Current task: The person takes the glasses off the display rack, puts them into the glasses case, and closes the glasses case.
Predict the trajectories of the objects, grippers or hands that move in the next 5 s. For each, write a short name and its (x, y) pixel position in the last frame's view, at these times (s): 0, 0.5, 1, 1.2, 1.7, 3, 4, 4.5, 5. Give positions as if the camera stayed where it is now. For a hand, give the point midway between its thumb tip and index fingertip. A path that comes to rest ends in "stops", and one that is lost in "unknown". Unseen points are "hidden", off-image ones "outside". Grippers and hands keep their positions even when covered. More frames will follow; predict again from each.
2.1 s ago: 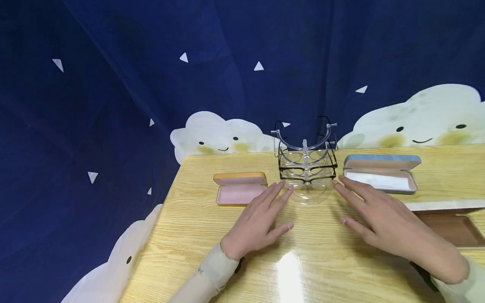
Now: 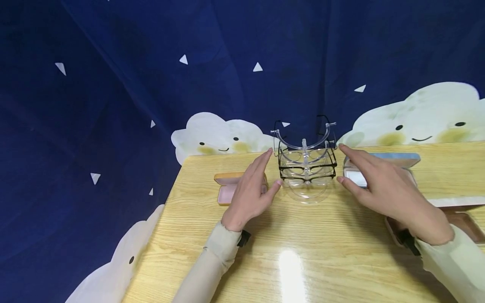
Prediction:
thin silver-framed glasses: (305, 153) (305, 153) (305, 153) (305, 153) (305, 153) (306, 162) stops
left hand: (279, 164) (277, 158) (281, 149) (283, 153) (282, 153) (281, 161) (281, 163) (280, 162) (278, 160)
right hand: (341, 162) (333, 149) (328, 147) (329, 148) (331, 146) (338, 155) (339, 159) stops

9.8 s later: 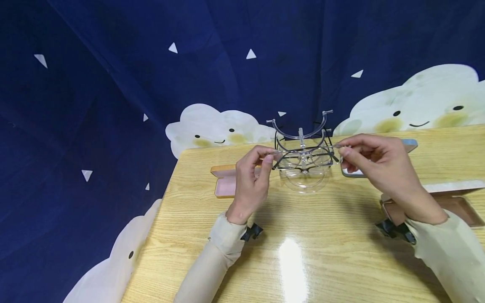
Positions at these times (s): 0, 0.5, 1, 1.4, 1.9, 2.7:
thin silver-framed glasses: (308, 152) (310, 154) (328, 165) (337, 177) (351, 192) (371, 204)
left hand: (277, 152) (280, 157) (296, 170) (306, 182) (320, 197) (339, 210)
right hand: (340, 150) (345, 153) (362, 164) (370, 176) (382, 187) (401, 199)

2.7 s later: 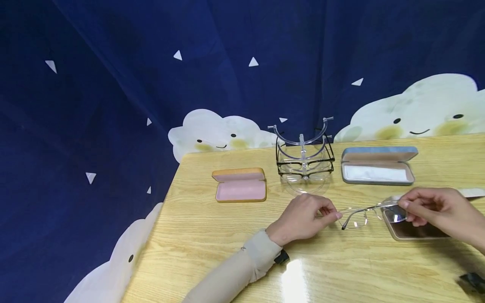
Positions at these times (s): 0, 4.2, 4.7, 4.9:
thin silver-framed glasses: (371, 210) (387, 213) hidden hidden
white glasses case with brown lining: (432, 226) (391, 213) stops
left hand: (340, 216) (357, 199) (355, 208) (351, 211)

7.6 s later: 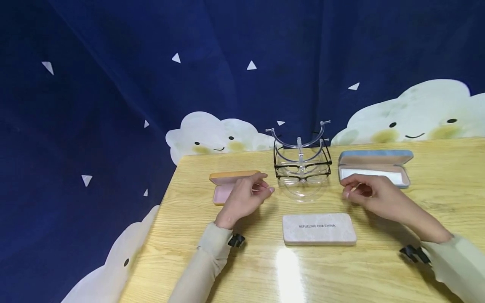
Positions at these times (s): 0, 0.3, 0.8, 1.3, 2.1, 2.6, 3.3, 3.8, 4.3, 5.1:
black half-rim glasses: (302, 166) (302, 166) (302, 166) (302, 166) (303, 168) (304, 169) (306, 174) (308, 179) (311, 175) (310, 171)
left hand: (272, 181) (273, 170) (275, 161) (278, 162) (278, 163) (278, 166) (277, 169) (273, 175) (276, 172) (275, 168)
right hand: (345, 190) (343, 177) (335, 158) (333, 158) (333, 159) (333, 163) (341, 170) (346, 177) (349, 167) (345, 167)

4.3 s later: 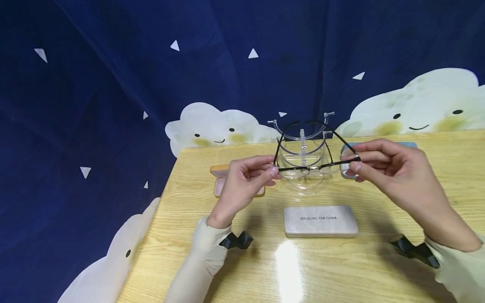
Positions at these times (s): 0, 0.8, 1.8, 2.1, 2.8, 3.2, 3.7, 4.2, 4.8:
black half-rim glasses: (314, 167) (313, 164) (312, 163) (309, 163) (292, 160) (273, 164) (259, 168) (247, 177) (237, 182)
left hand: (277, 165) (277, 161) (276, 155) (276, 156) (263, 157) (247, 165) (236, 170) (226, 178) (220, 180)
right hand: (353, 160) (349, 160) (345, 162) (346, 163) (327, 159) (304, 162) (288, 166) (275, 176) (261, 181)

